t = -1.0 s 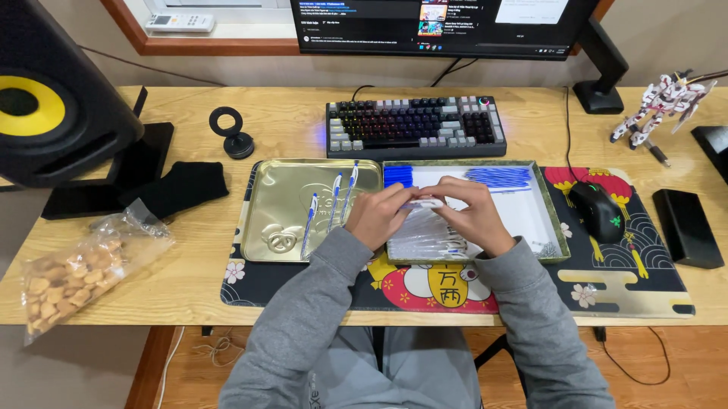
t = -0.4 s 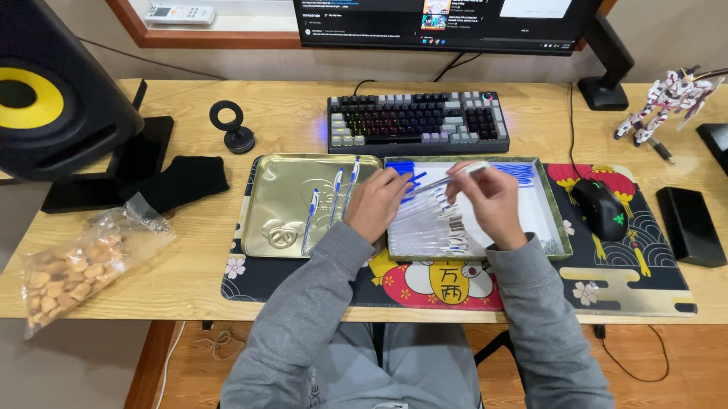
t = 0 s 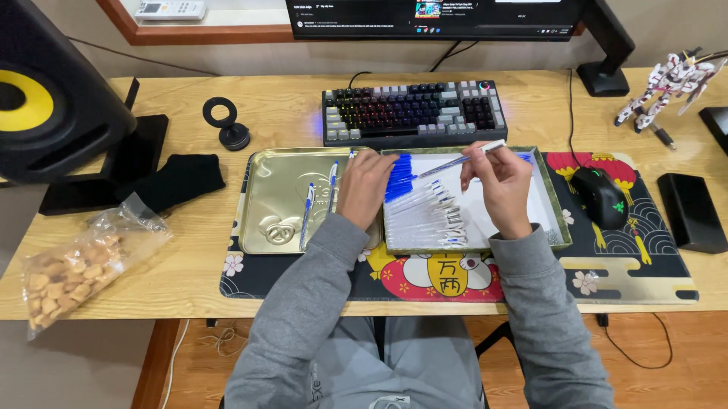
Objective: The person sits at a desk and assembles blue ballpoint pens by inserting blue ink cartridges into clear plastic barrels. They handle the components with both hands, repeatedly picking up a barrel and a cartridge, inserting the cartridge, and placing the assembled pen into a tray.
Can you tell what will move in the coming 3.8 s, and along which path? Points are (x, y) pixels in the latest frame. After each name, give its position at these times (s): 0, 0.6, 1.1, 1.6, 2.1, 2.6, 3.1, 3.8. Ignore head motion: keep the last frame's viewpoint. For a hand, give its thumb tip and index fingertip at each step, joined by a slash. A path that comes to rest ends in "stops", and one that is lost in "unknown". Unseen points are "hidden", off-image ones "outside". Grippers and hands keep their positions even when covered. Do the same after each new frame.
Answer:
clear pen barrel with white clip: (460, 160) (439, 162) (432, 172) (424, 164) (424, 161) (421, 166) (413, 170) (399, 147)
left hand: (390, 167)/(397, 159) (392, 165)/(402, 157) (402, 162)/(414, 158) (402, 169)/(410, 157) (393, 161)/(403, 151) (383, 162)/(395, 157) (381, 164)/(392, 162) (372, 156)/(380, 144)
right hand: (474, 150)/(464, 150) (447, 164)/(441, 155) (432, 178)/(426, 165) (454, 161)/(443, 156) (447, 168)/(447, 154) (441, 179)/(439, 166) (435, 186)/(427, 179) (472, 164)/(459, 160)

